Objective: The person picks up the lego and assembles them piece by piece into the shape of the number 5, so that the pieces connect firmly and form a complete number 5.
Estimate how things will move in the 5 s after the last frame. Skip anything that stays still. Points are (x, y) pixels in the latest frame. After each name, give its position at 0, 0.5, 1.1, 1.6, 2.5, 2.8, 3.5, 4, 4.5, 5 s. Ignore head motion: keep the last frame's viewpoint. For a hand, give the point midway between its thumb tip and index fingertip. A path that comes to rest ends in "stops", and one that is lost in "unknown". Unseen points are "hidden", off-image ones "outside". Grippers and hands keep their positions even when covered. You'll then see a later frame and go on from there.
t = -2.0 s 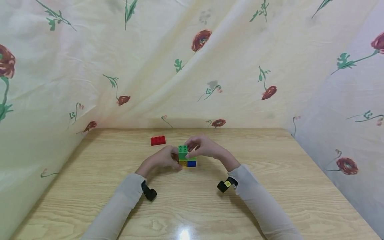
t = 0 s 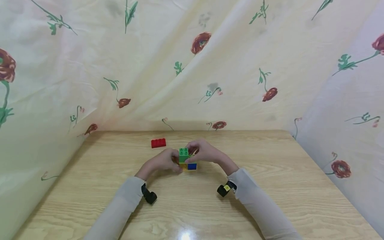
left hand: (189, 168) (189, 168) (189, 168) (189, 168) (190, 169) (190, 169) (190, 168) (189, 168) (171, 140) (161, 139)

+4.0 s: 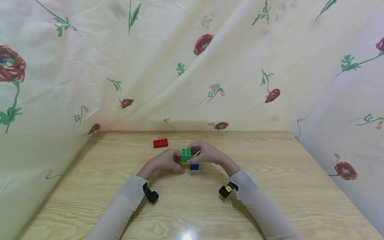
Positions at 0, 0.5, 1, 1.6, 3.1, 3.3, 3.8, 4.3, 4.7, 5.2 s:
red lego brick: (161, 143) (161, 143) (161, 143) (161, 142) (179, 137) (185, 139) (191, 144) (192, 146) stops
left hand: (191, 168) (173, 140) (164, 139) (165, 144) (181, 139) (186, 141) (192, 146) (194, 149) stops

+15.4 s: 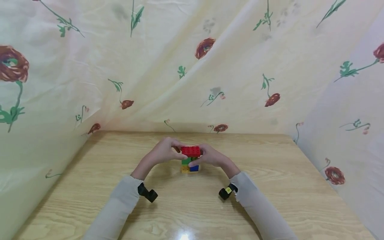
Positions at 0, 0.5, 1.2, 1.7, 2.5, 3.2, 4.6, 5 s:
left hand: (194, 153) (194, 153) (195, 152) (195, 152) (182, 129) (175, 144) (191, 166) (192, 163)
right hand: (194, 160) (194, 160) (194, 159) (194, 159) (210, 136) (222, 141) (203, 159) (204, 158)

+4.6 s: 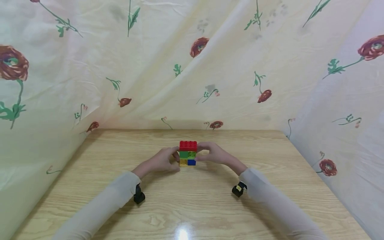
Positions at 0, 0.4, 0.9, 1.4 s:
red lego brick: (188, 145) (188, 141) (188, 138) (188, 138)
green square lego brick: (184, 154) (183, 151) (185, 145) (184, 144)
left hand: (188, 161) (188, 158) (188, 145) (188, 144)

